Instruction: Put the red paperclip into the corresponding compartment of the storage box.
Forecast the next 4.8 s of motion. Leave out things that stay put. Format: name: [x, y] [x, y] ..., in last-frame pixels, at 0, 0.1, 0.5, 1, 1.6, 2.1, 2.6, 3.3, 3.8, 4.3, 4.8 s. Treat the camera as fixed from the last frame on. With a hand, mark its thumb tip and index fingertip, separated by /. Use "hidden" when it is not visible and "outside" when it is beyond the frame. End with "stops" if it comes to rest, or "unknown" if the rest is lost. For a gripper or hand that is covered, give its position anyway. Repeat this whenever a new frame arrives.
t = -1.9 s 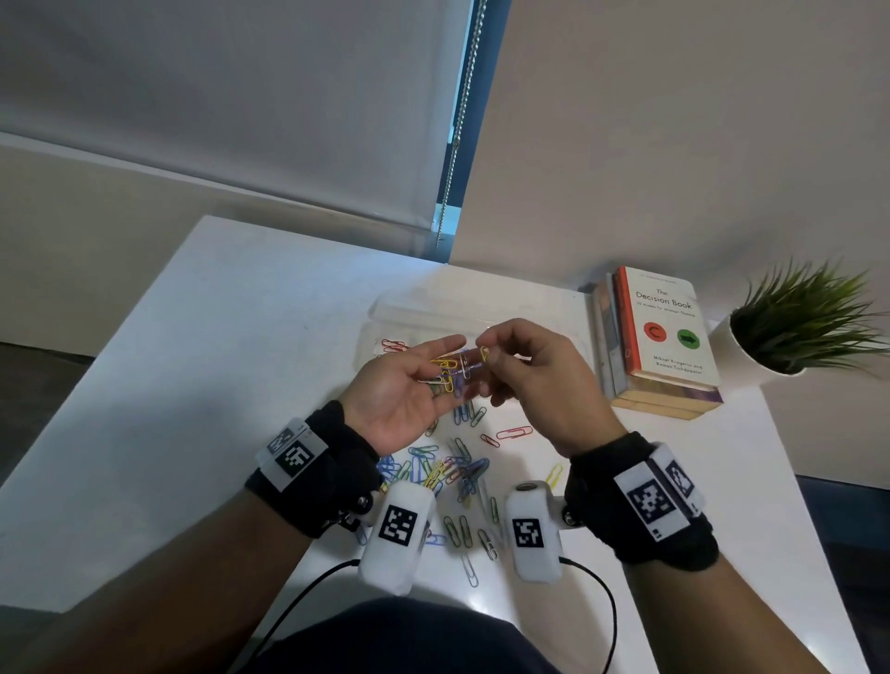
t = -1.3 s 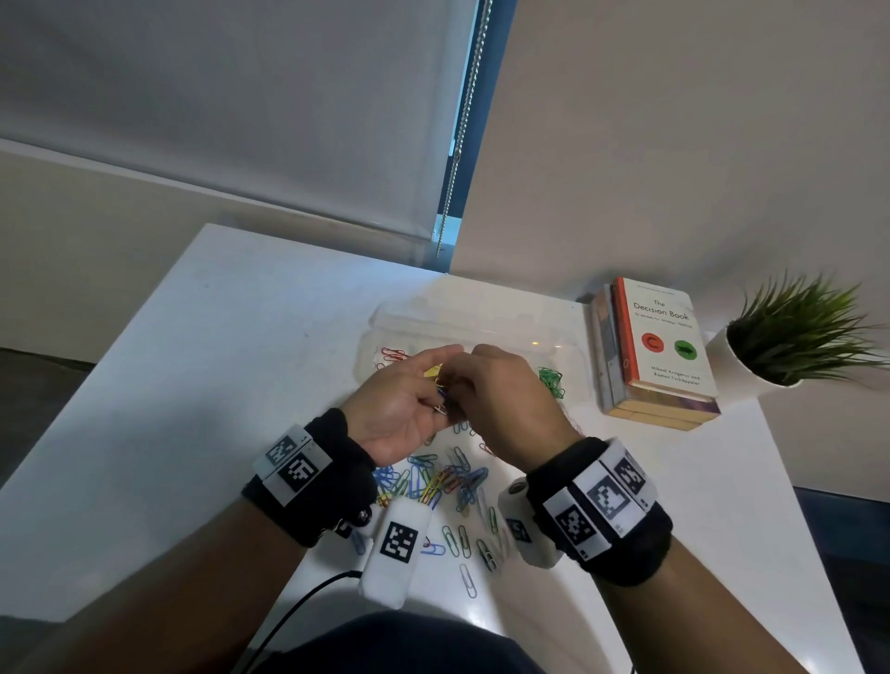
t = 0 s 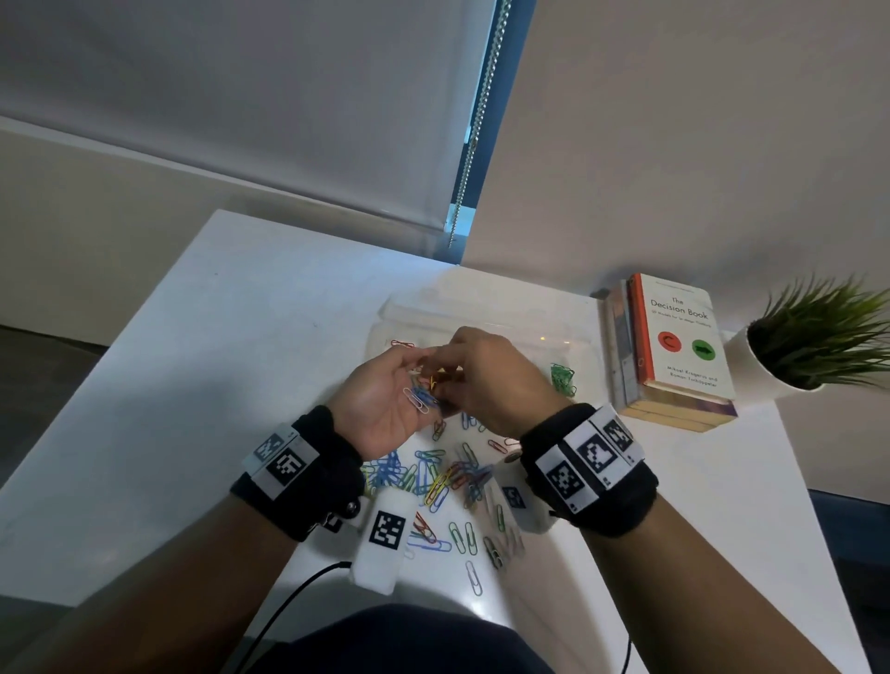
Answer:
bunch of mixed-colour paperclips: [421, 392] [425, 395] [431, 398] [418, 401] [429, 418] [431, 392] [446, 395] [444, 407] [393, 408] [405, 391] [430, 387]
white paperclip: hidden hidden [453, 392] [460, 394] [469, 396] [551, 361] hidden hidden hidden hidden hidden
red paperclip: hidden hidden hidden hidden hidden hidden [436, 401] [430, 363] [426, 338] hidden hidden
left hand: [430, 351]/[455, 359] [433, 354]/[455, 364] [434, 363]/[464, 372] [436, 381]/[456, 364] [452, 395]/[458, 393] [447, 359]/[454, 359] [463, 357]/[476, 363] [438, 319]/[485, 363] [390, 352]/[422, 372] [397, 394]/[428, 354] [424, 402]/[461, 357]
right hand: [435, 384]/[418, 371] [441, 387]/[428, 378] [472, 344]/[476, 348] [442, 390]/[437, 372] [481, 389]/[476, 387] [559, 359]/[556, 361] [509, 349]/[511, 349] [461, 382]/[449, 380] [440, 331]/[431, 337] [416, 373]/[423, 369] [436, 393]/[442, 391]

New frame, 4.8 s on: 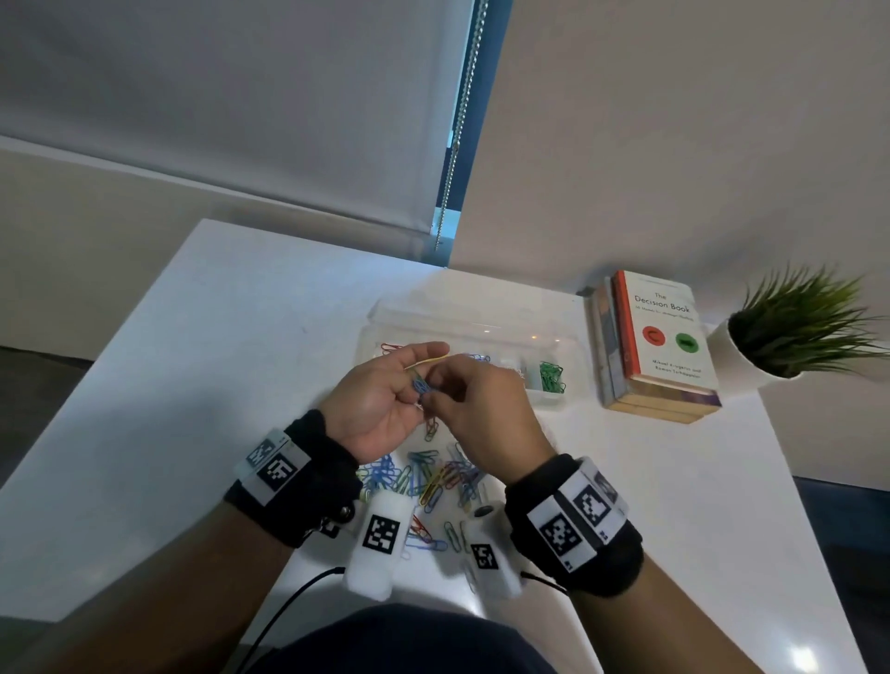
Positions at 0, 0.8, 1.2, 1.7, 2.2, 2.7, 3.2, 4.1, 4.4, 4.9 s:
large bunch of mixed-colour paperclips: hidden hidden hidden hidden hidden hidden [414, 480] hidden hidden [462, 410]
blue paperclip: [421, 385] [483, 345] hidden hidden hidden hidden hidden hidden hidden hidden
left hand: [414, 402]/[449, 357] [419, 389]/[435, 356] [412, 387]/[433, 346] [434, 377]/[453, 352] [428, 329]/[457, 346] [441, 340]/[461, 350] [363, 422]/[365, 403] [371, 429]/[380, 421] [375, 423]/[387, 419] [427, 369]/[473, 394]
right hand: [426, 393]/[432, 390] [495, 357]/[495, 357] [475, 342]/[472, 337] [491, 374]/[485, 370] [513, 358]/[516, 352] [497, 364]/[493, 370] [484, 428]/[492, 402] [423, 467]/[405, 448] [436, 457]/[419, 454] [442, 407]/[434, 399]

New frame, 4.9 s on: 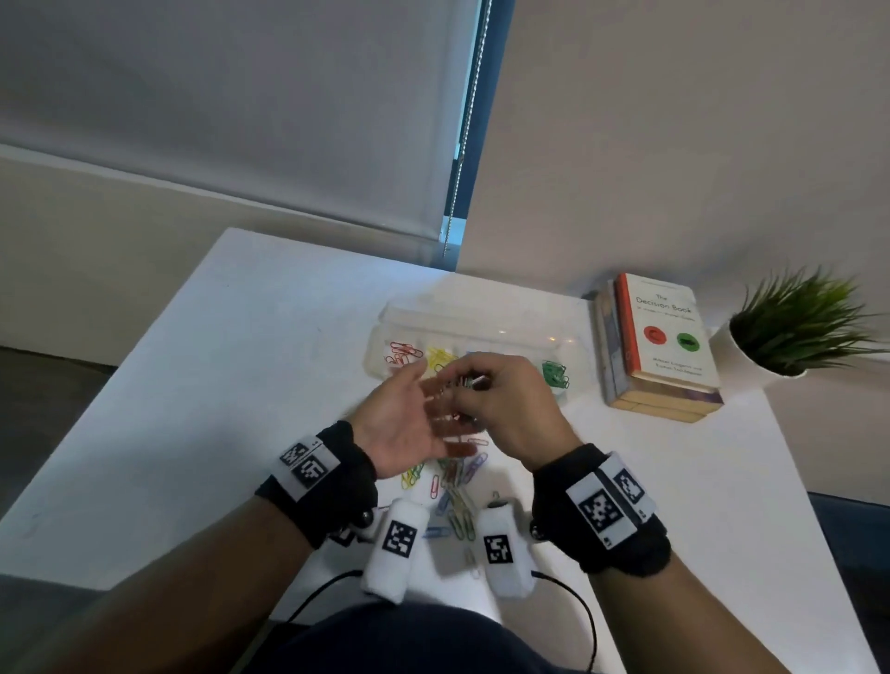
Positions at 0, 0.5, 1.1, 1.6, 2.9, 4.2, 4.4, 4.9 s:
large bunch of mixed-colour paperclips: [463, 393] [421, 394] [404, 414] [412, 393] [397, 390] [361, 385] [372, 384] [389, 398]
left hand: [433, 360]/[476, 383] [424, 361]/[472, 364] [418, 379]/[446, 389] [419, 360]/[458, 370] [405, 365]/[419, 373] [359, 349]/[392, 368] [354, 334]/[404, 368] [406, 372]/[415, 387]
right hand: [446, 393]/[438, 383] [465, 356]/[451, 348] [410, 383]/[412, 379] [490, 344]/[492, 347] [418, 384]/[414, 387] [419, 325]/[418, 335] [424, 337]/[420, 340] [414, 392]/[408, 393]

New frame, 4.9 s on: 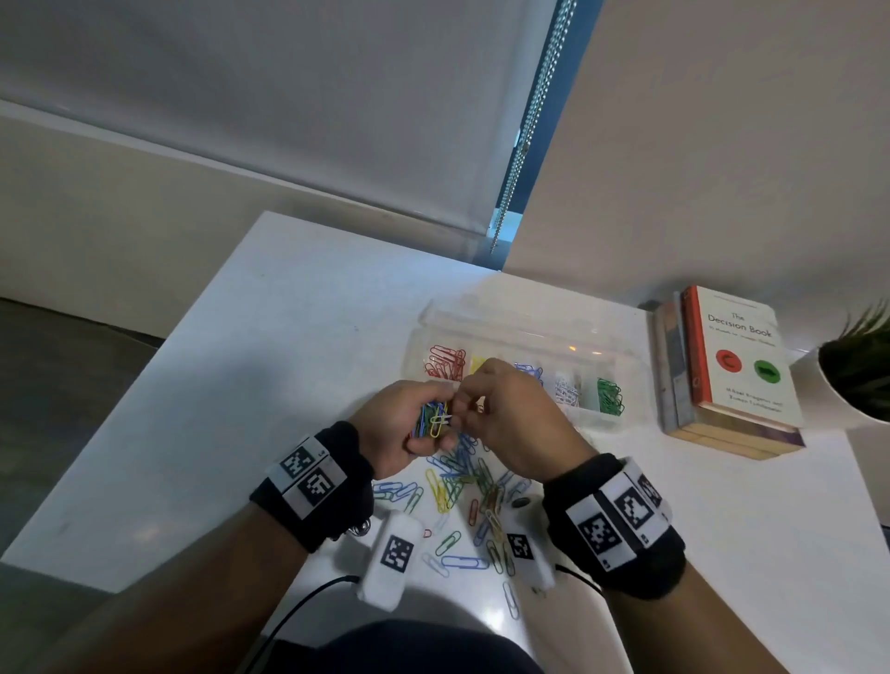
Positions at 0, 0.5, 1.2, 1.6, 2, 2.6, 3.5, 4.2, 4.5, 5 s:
yellow paperclip: [437, 424] [454, 396] [465, 421] [472, 410] [505, 361] hidden hidden hidden hidden hidden
left hand: [450, 390]/[461, 409] [445, 362]/[486, 381] [471, 407]/[504, 405] [470, 404]/[509, 392] [449, 386]/[479, 389] [453, 389]/[487, 386] [456, 381]/[487, 375] [469, 381]/[498, 382] [480, 397]/[490, 393] [469, 394]/[484, 386]
right hand: [459, 414]/[453, 415] [578, 373]/[572, 378] [470, 400]/[463, 388] [485, 393]/[493, 403] [523, 350]/[528, 360] [448, 418]/[450, 400] [472, 412]/[452, 405] [512, 395]/[510, 400] [508, 399]/[507, 403] [514, 396]/[513, 394]

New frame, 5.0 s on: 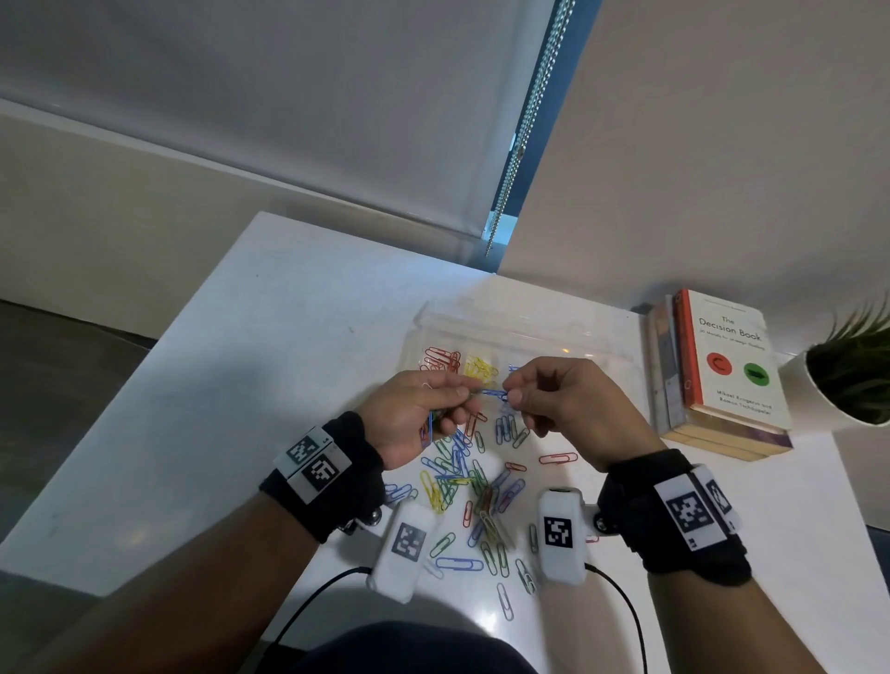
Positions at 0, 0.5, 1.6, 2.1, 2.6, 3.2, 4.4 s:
blue paperclip: hidden hidden [496, 381] [502, 375] [507, 360] [505, 355] hidden
left hand: [465, 396]/[479, 388] [455, 388]/[473, 380] [474, 388]/[481, 393] [481, 385]/[499, 372] [473, 376]/[484, 367] [476, 373]/[488, 369] [466, 379]/[476, 373]
right hand: [509, 398]/[508, 396] [533, 363]/[529, 373] [502, 389]/[498, 393] [508, 385]/[500, 388] [523, 375]/[525, 368] [522, 364]/[521, 360] [529, 355]/[526, 358]

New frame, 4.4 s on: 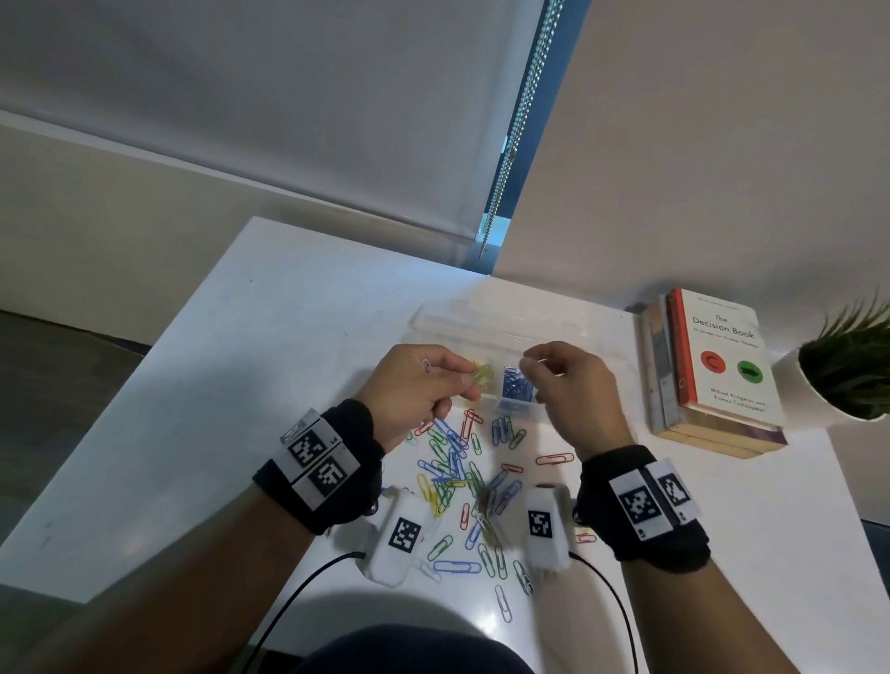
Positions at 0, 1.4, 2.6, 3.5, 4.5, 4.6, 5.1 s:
large bunch of mixed-colour paperclips: hidden [453, 411] hidden [432, 415] [448, 396] [448, 396] [442, 416]
left hand: [461, 381]/[471, 375] [472, 362]/[490, 378] [461, 374]/[470, 383] [437, 346]/[476, 381] [451, 349]/[482, 384] [443, 339]/[483, 383] [442, 343]/[489, 390]
right hand: [524, 357]/[521, 359] [493, 385]/[492, 379] [475, 379]/[479, 382] [439, 385]/[438, 393] [566, 366]/[562, 363] [535, 361]/[532, 362] [468, 396]/[470, 396]

